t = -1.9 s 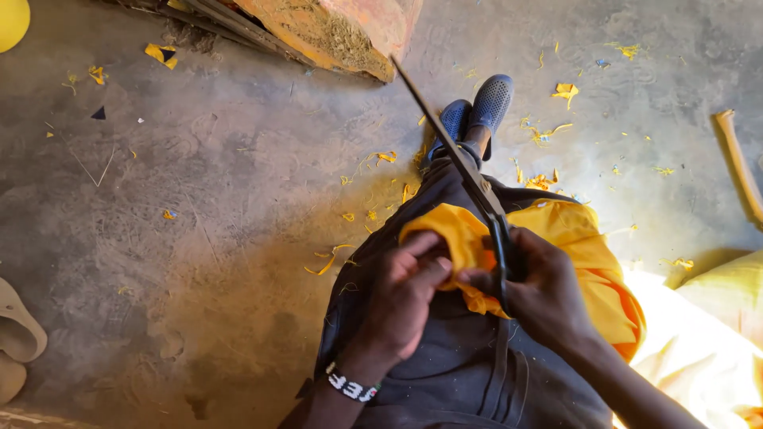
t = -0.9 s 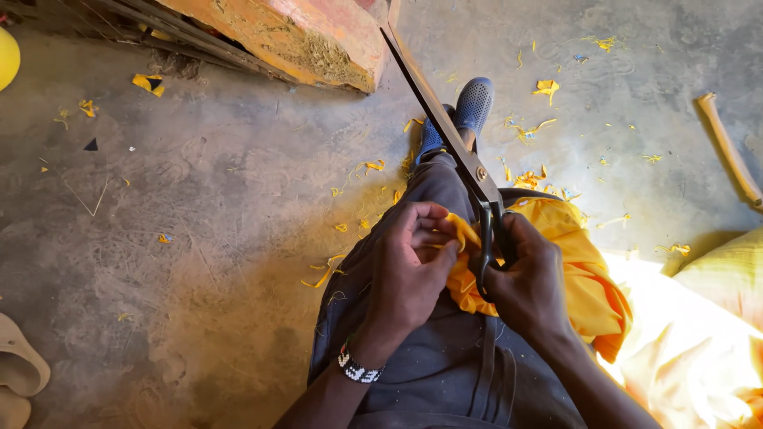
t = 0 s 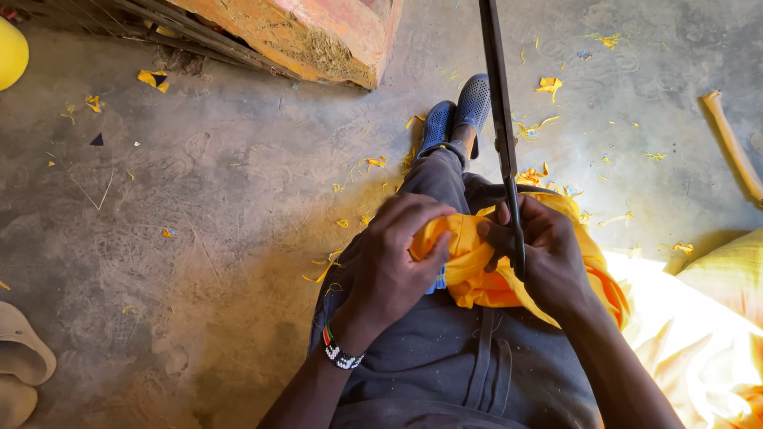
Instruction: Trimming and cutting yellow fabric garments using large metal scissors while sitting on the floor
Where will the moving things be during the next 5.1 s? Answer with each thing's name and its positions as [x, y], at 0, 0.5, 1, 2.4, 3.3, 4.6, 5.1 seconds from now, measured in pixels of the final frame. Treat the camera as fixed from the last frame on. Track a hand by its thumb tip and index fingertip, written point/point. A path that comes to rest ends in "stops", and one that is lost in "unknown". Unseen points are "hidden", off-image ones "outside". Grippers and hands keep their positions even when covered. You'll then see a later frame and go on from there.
large metal scissors with black handles: [505, 149] [508, 150] [521, 201] [574, 256] [524, 218] [528, 195] [518, 202]
yellow garment with blue trim: [501, 262] [502, 264] [498, 256] [500, 266] [490, 252] [474, 266] [479, 252]
left hand: [447, 233]/[454, 205] [450, 222]/[461, 224] [409, 207]/[410, 209] [399, 221]/[400, 206] [340, 174]/[351, 202] [386, 277]/[391, 287] [399, 238]/[404, 218]
right hand: [484, 229]/[501, 226] [483, 230]/[498, 230] [540, 280]/[563, 262] [604, 334]/[632, 316] [521, 293]/[546, 298] [540, 266]/[538, 255] [528, 265]/[528, 258]

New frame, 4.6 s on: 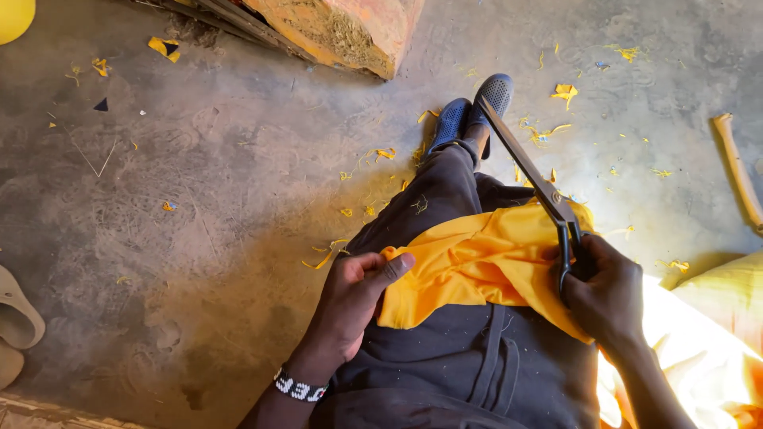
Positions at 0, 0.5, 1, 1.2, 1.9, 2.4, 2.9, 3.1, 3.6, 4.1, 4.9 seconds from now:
large metal scissors with black handles: [548, 197] [536, 204] [554, 197] [553, 223] [530, 249] [557, 264] [546, 255] [560, 251] [568, 278] [562, 267] [556, 266]
yellow garment with blue trim: [489, 262] [494, 249] [510, 233] [515, 224] [525, 225] [533, 228] [540, 229] [539, 232] [544, 233] stops
left hand: [402, 264]/[405, 275] [419, 226]/[423, 208] [459, 225]/[451, 188] [465, 214]/[458, 173] [460, 210]/[457, 172] [441, 179]/[447, 167] [450, 179]/[457, 167] [463, 184]/[472, 161] [479, 207]/[478, 154] stops
right hand: [554, 269]/[552, 258] [540, 267]/[541, 260] [567, 267]/[565, 255] [564, 294]/[570, 285] [523, 329]/[556, 309] [536, 325]/[579, 322] [551, 315]/[573, 315] [547, 324]/[570, 317] [547, 352]/[578, 338] [542, 335]/[585, 340] [544, 338]/[579, 342]

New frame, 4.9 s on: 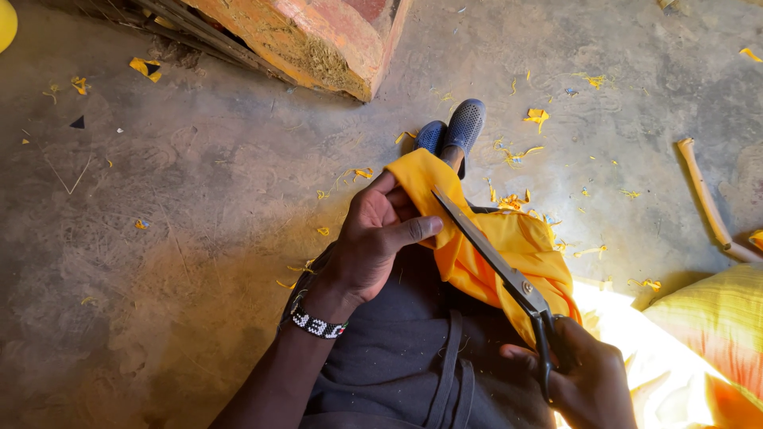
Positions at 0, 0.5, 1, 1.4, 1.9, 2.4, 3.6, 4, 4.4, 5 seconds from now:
large metal scissors with black handles: [520, 285] [516, 297] [514, 300] [513, 298] [523, 315] [519, 308] [530, 325] [519, 310] [517, 299] [526, 303]
yellow garment with blue trim: [498, 253] [514, 254] [515, 249] [523, 249] [526, 249] [523, 246] [515, 250] [521, 252] stops
left hand: [434, 231]/[434, 173] [461, 255]/[460, 195] [463, 263]/[463, 206] [478, 273]/[481, 222] [472, 253]/[474, 210] [459, 248]/[467, 205] [444, 239]/[444, 199] [462, 264]/[472, 205] [471, 269]/[478, 212] [494, 274]/[488, 228]
right hand: [507, 358]/[542, 363] [498, 379]/[542, 372] [490, 384]/[540, 376] [483, 389]/[522, 372] [501, 400]/[533, 378] [499, 391]/[539, 375] [520, 414]/[543, 384] [498, 398]/[543, 388] [496, 393]/[513, 372] [511, 397]/[536, 370]

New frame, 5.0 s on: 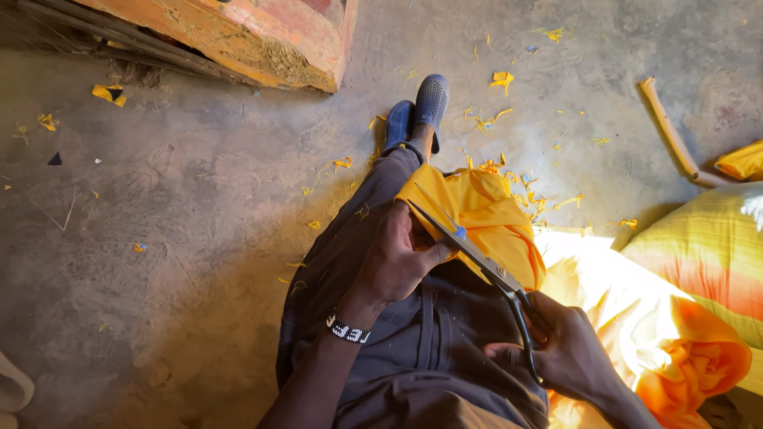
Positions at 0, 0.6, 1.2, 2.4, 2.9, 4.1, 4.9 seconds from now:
large metal scissors with black handles: [494, 272] [500, 270] [496, 261] [557, 277] [556, 264] [564, 195] [563, 207]
yellow garment with blue trim: [477, 223] [495, 218] [492, 211] [455, 260] [465, 259] [464, 246] [460, 250]
left hand: [454, 251]/[444, 210] [458, 248]/[451, 213] [460, 240]/[454, 206] [370, 285]/[360, 274] [466, 189]/[476, 179] [441, 161]/[441, 160] [446, 172]/[451, 171]
right hand: [488, 358]/[510, 330] [493, 349]/[536, 335] [490, 343]/[531, 328] [540, 332]/[547, 328] [554, 323]/[550, 307] [588, 255]/[623, 252] [592, 267]/[631, 261]

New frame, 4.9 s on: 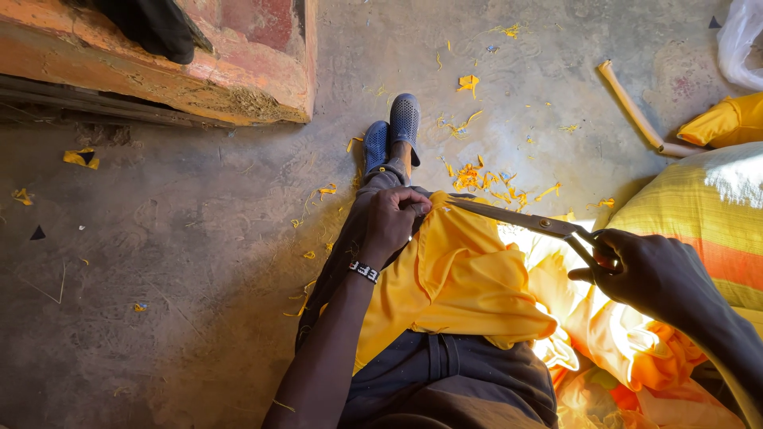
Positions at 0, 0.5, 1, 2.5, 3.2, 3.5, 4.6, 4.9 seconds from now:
large metal scissors with black handles: [541, 224] [537, 218] [521, 220] [750, 166] [459, 201] [417, 202] [454, 204] [447, 201]
yellow garment with blue trim: [451, 280] [451, 279] [452, 281] [635, 311] [440, 295] [434, 291] [437, 297] [438, 297]
left hand: [424, 206]/[429, 204] [430, 198]/[431, 197] [413, 203]/[415, 203] [510, 251]/[528, 246] [371, 244]/[355, 262] [391, 254]/[401, 242] [408, 262]/[399, 241] [397, 246]/[393, 240]
right hand: [578, 281]/[613, 269] [578, 277]/[617, 261] [566, 275]/[595, 265] outside/[728, 272] [461, 269]/[468, 254] [422, 258]/[430, 253] [433, 259]/[437, 254] [429, 255]/[438, 257]

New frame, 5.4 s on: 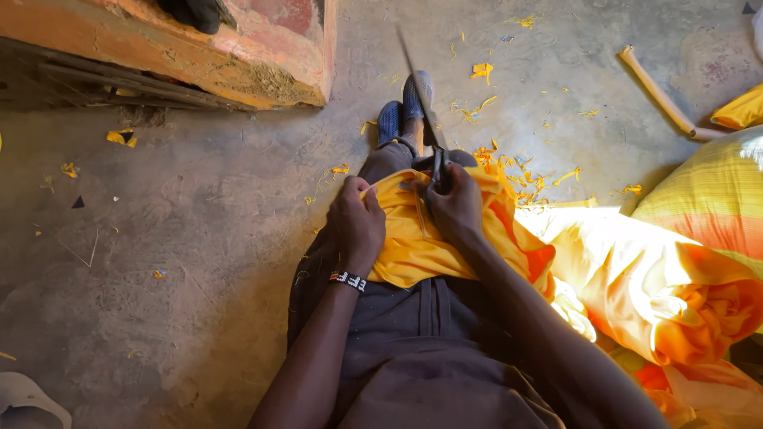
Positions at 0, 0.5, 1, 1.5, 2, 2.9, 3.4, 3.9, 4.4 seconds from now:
large metal scissors with black handles: [434, 129] [369, 134] [387, 116] [390, 123] [389, 128] [385, 128] [387, 132] [388, 134] [387, 138]
yellow garment with blue trim: [435, 232] [427, 226] [429, 216] [430, 222] [431, 223] [428, 221] [431, 223] stops
left hand: [368, 191]/[369, 190] [362, 179]/[362, 173] [369, 180]/[364, 167] [375, 181]/[375, 176] [386, 180]/[387, 177] [377, 169]/[380, 177] [381, 177]/[380, 173] [376, 180]/[377, 171] [388, 181]/[390, 183]
right hand: [417, 185]/[429, 178] [377, 177]/[381, 177] [387, 169]/[402, 166] [402, 174]/[410, 174] [403, 171]/[414, 176] [400, 170]/[421, 177] [402, 169]/[419, 178] [406, 171]/[419, 176] [408, 177]/[419, 182]

